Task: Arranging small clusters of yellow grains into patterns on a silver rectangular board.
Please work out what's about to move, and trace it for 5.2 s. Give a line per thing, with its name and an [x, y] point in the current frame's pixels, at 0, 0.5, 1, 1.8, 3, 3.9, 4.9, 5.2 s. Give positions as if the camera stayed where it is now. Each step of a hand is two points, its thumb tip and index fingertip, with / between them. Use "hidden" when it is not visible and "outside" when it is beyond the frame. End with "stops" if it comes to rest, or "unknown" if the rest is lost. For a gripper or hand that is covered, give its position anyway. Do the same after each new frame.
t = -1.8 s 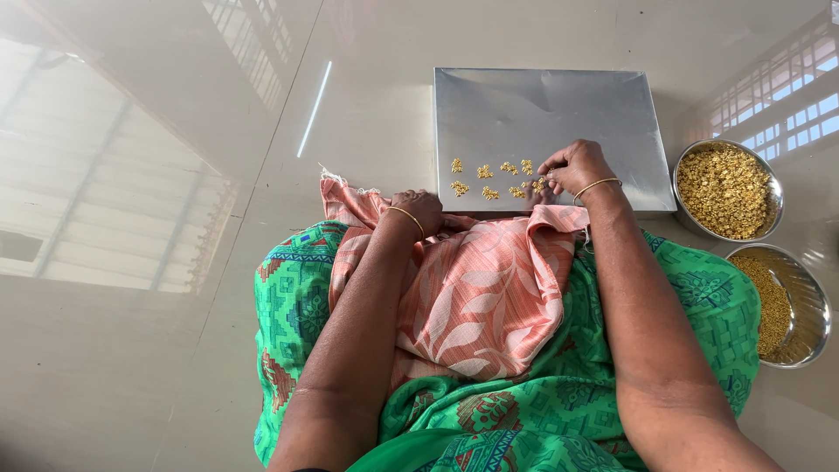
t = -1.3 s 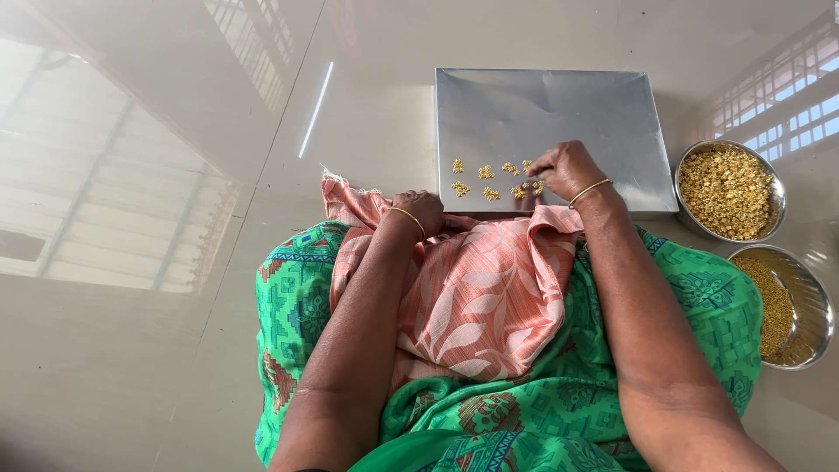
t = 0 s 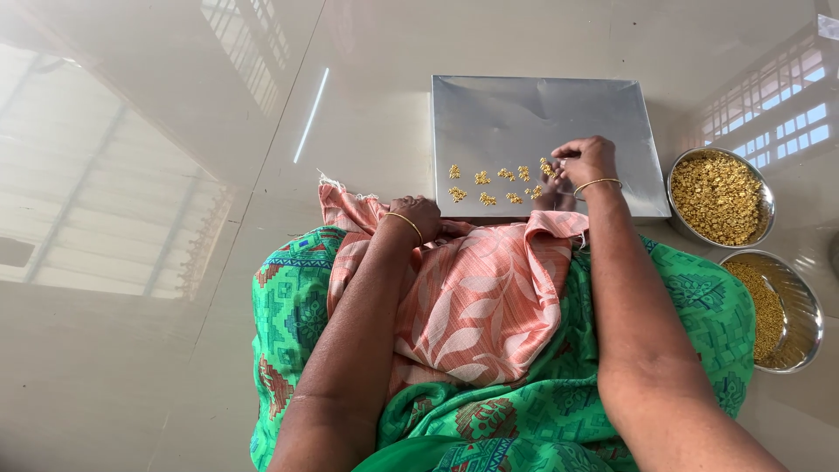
right hand: [560, 157]/[553, 153] [560, 163]/[551, 159] [526, 180]/[521, 161] [678, 193]/[690, 183] [556, 184]/[548, 177] [561, 182]/[546, 179] [555, 192]/[553, 183] [564, 180]/[561, 175]

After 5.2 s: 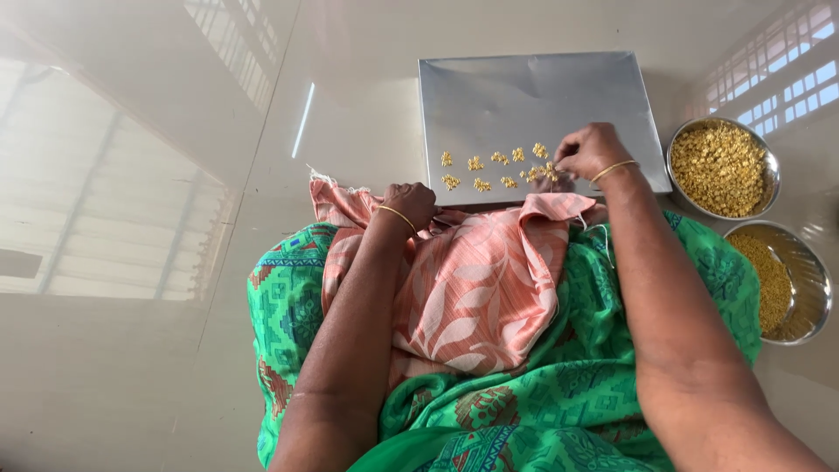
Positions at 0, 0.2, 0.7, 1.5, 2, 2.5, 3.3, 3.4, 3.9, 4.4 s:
right hand: [563, 163]/[560, 157] [654, 132]/[657, 132] [547, 165]/[537, 158] [533, 177]/[519, 170] [573, 152]/[563, 144] [545, 168]/[539, 159] [537, 177]/[532, 169] [532, 179]/[529, 172] [534, 173]/[524, 167] [542, 153]/[529, 144]

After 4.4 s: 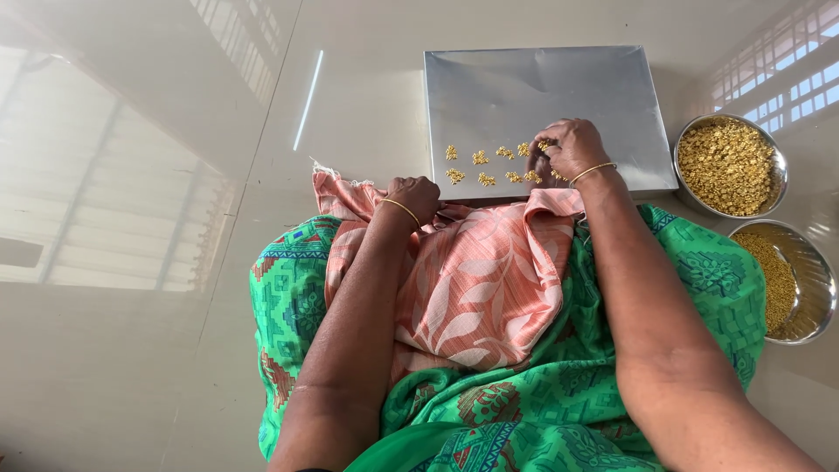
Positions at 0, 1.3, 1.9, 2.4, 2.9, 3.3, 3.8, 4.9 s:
silver rectangular board: [543, 121] [513, 122] [509, 113] stops
pinch of yellow grains: [544, 144] [509, 143] stops
left hand: [440, 208]/[428, 206] [419, 200]/[401, 196] [386, 181]/[364, 179] [394, 180]/[370, 182] stops
right hand: [548, 148]/[535, 138] [608, 127]/[622, 126] [697, 153]/[712, 147] [700, 157]/[709, 156] [707, 164]/[729, 146] [708, 167]/[726, 152] [716, 164]/[735, 159] [531, 146]/[518, 143]

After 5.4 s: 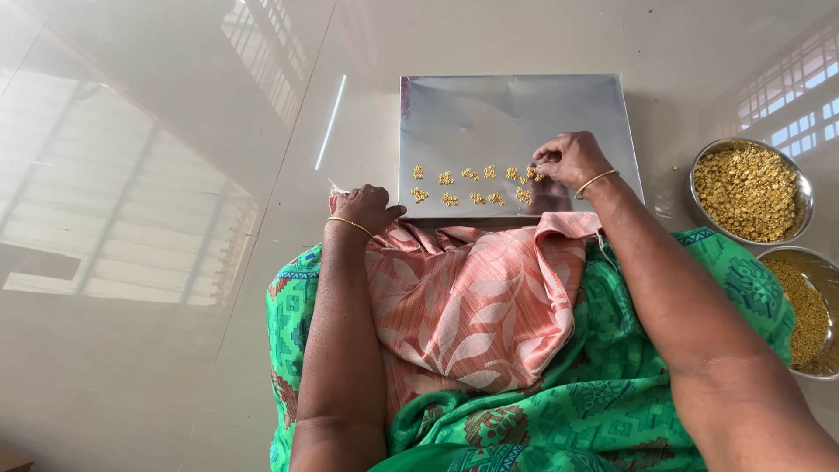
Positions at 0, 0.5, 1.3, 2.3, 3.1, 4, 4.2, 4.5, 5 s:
right hand: [540, 168]/[537, 156] [526, 177]/[525, 169] [531, 180]/[521, 176] [544, 166]/[533, 163] [538, 181]/[517, 175] [555, 171]/[545, 163] [557, 177]/[545, 172] [545, 193]/[536, 185] [537, 173]/[531, 162]

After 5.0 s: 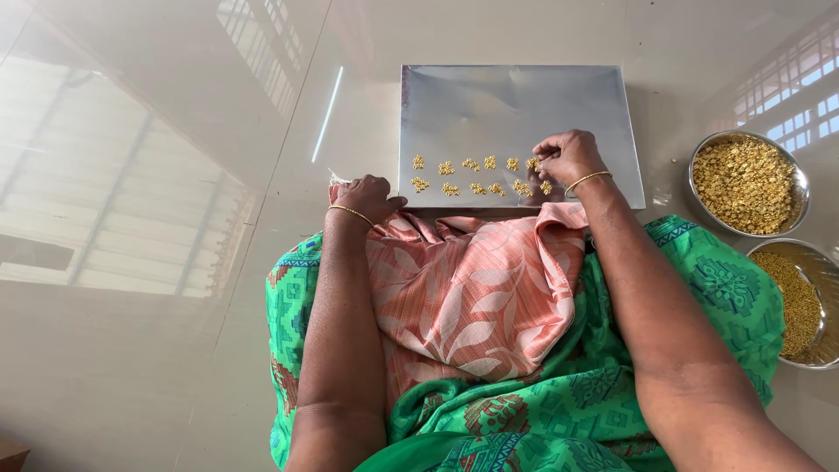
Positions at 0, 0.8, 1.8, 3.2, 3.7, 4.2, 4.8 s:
pinch of yellow grains: hidden hidden [598, 142] [547, 161] stops
right hand: [542, 163]/[536, 152] [710, 172]/[725, 155] [603, 143]/[599, 137] [549, 152]/[540, 147] [563, 158]/[552, 154] [552, 183]/[541, 178] [569, 173]/[559, 168]

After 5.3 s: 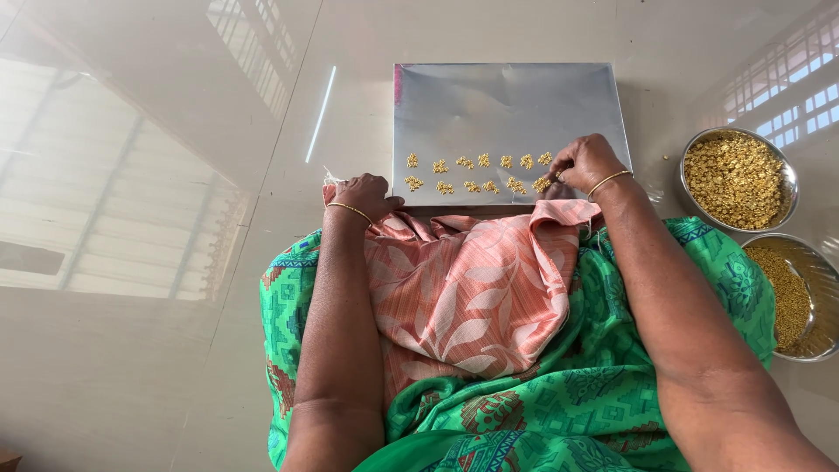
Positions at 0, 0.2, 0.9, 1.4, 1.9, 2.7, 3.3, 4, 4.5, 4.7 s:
right hand: [565, 176]/[550, 169] [566, 170]/[547, 167] [549, 178]/[536, 168] [541, 155]/[534, 150] [674, 135]/[674, 132] [720, 177]/[734, 176] [582, 144]/[574, 141] [587, 144]/[581, 140] [585, 152]/[576, 148] [583, 169]/[572, 168]

